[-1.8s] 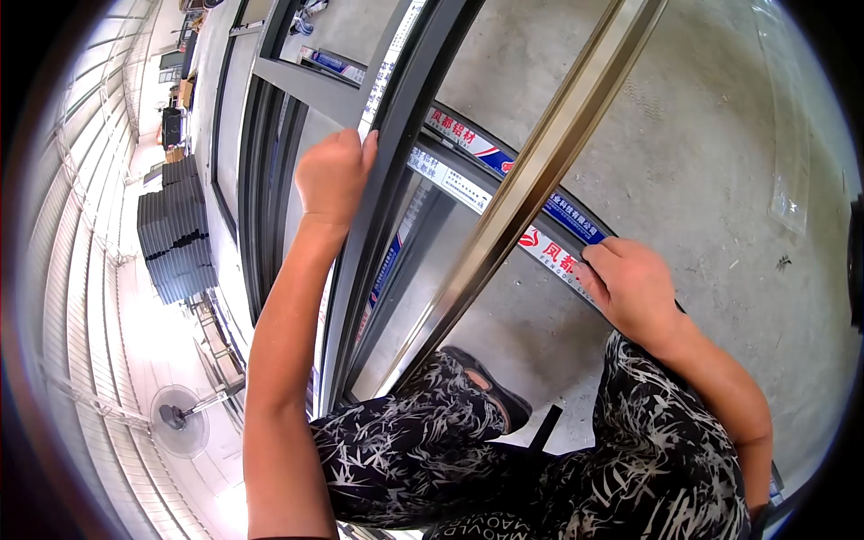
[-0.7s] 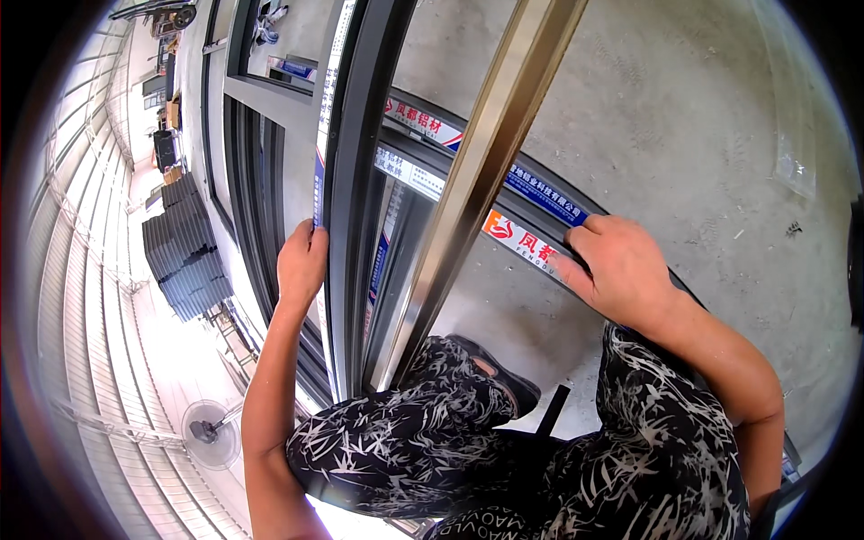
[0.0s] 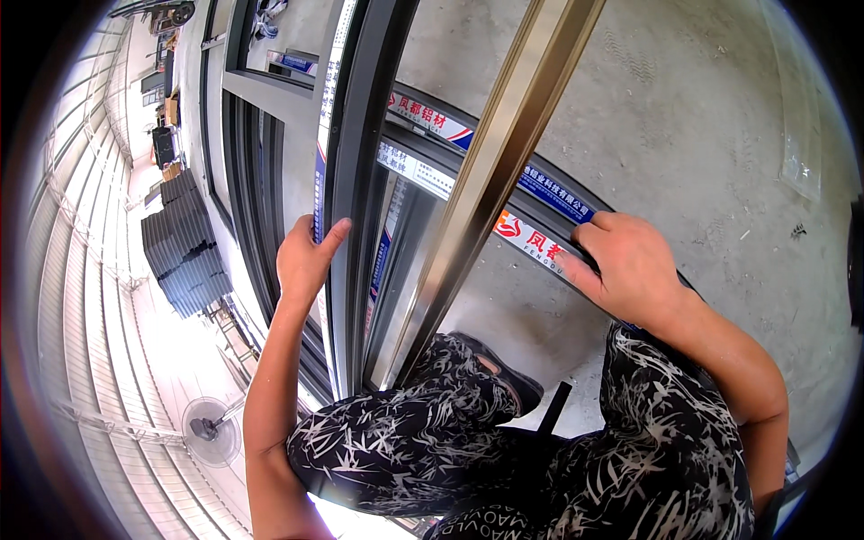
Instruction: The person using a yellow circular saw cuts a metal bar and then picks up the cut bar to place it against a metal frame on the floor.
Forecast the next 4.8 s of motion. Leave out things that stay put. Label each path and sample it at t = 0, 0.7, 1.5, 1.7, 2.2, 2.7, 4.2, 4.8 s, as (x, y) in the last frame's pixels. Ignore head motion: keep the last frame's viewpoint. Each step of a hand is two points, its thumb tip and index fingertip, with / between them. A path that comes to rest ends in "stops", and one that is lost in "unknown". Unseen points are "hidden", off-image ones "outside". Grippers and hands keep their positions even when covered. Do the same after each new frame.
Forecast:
long grey aluminium bar with printed film: (337, 189) (341, 184) (335, 199) (332, 206) (334, 200) (338, 200) (281, 285) (281, 285)
left hand: (350, 222)/(315, 227) (347, 221)/(316, 232) (354, 218)/(332, 228) (358, 220)/(335, 224) (362, 236)/(323, 219) (369, 236)/(318, 222) (362, 417)/(360, 414) (348, 415)/(343, 412)
right hand: (566, 262)/(591, 253) (567, 263)/(593, 254) (584, 266)/(599, 250) (576, 367)/(585, 347) unknown

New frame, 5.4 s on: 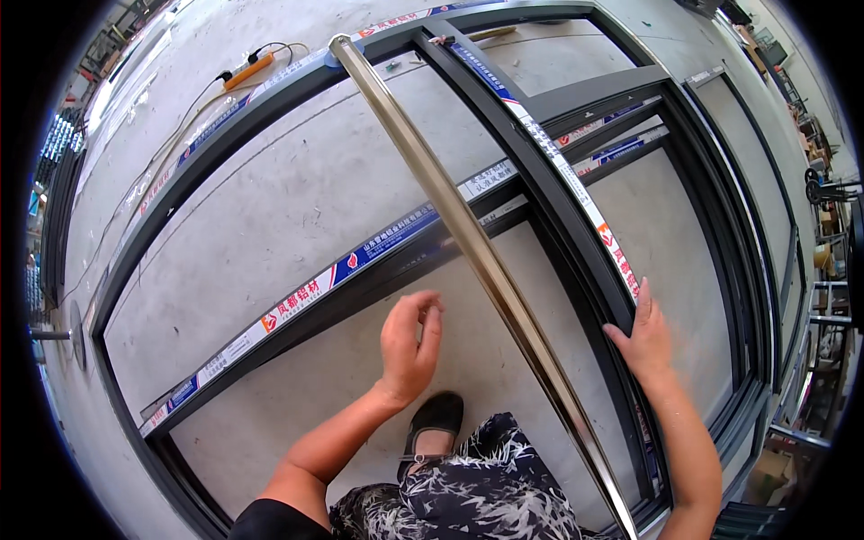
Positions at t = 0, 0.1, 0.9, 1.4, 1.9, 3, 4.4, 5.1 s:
long grey aluminium bar with printed film: (632, 337) (632, 337) (639, 342) (642, 344) (639, 340) (640, 354) (639, 341) (637, 350)
left hand: (435, 313)/(437, 299) (436, 291)/(436, 278) (559, 190)/(547, 194) (565, 188)/(548, 191) (562, 194)/(549, 200) (555, 199)/(541, 207) (550, 173)/(538, 182) (412, 105)/(409, 115)
right hand: (611, 330)/(647, 281) (609, 322)/(648, 277) (613, 322)/(646, 278) (616, 324)/(646, 279) (613, 320)/(650, 277) (598, 301)/(636, 269) (570, 248)/(609, 237) (571, 246)/(607, 241)

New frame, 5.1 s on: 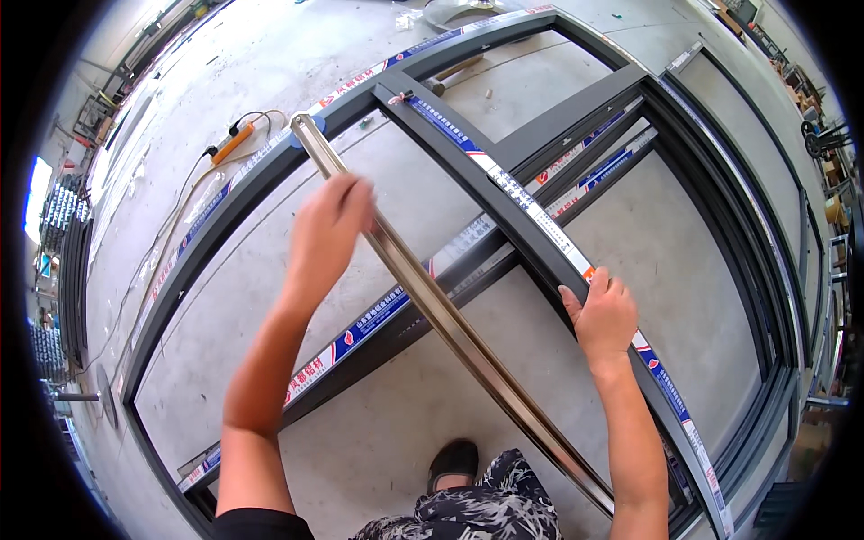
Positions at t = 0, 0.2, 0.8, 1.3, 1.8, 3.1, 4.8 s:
long grey aluminium bar with printed film: (645, 378) (645, 375) (649, 375) (634, 376) (609, 360) (610, 333) (661, 372)
left hand: (370, 189)/(372, 196) (451, 117)/(447, 108) (476, 131)/(472, 137) (468, 169)/(458, 144) (467, 340)/(446, 301) (412, 105)/(411, 110) (481, 223)/(512, 186)
right hand: (562, 289)/(600, 277) (557, 291)/(596, 276) (557, 294)/(596, 281) (536, 280)/(578, 266) (524, 267)/(562, 249) (548, 282)/(587, 266) (597, 352)/(641, 340)

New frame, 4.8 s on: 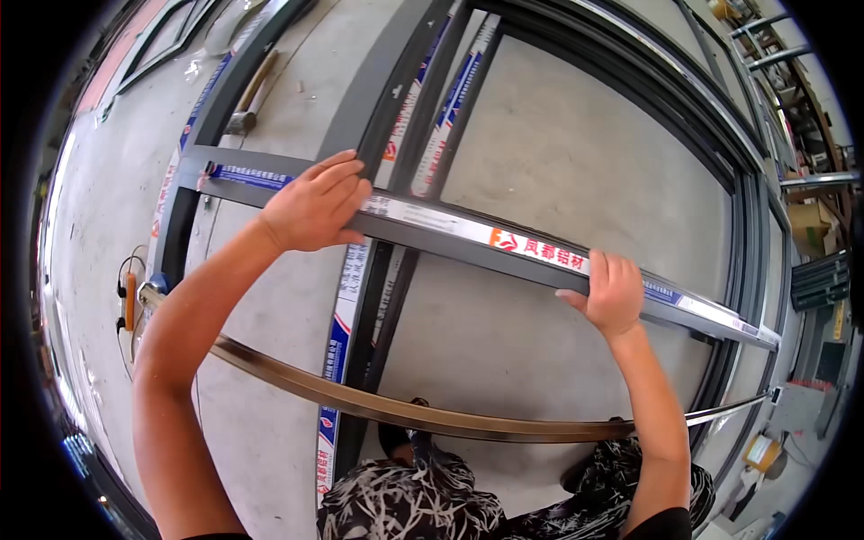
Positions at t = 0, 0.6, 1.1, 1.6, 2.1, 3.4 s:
long grey aluminium bar with printed film: (635, 290) (635, 290) (625, 289) (640, 292) (649, 300) (692, 314)
left hand: (364, 242)/(370, 186) (523, 281)/(529, 233) (516, 284)/(514, 225) (604, 301)/(627, 264) (591, 305)/(613, 260) (676, 330)/(687, 297)
right hand: (557, 293)/(597, 254) (545, 289)/(583, 264) (637, 315)/(666, 290) (626, 307)/(653, 291) (690, 333)/(712, 304) (712, 338)/(727, 323)

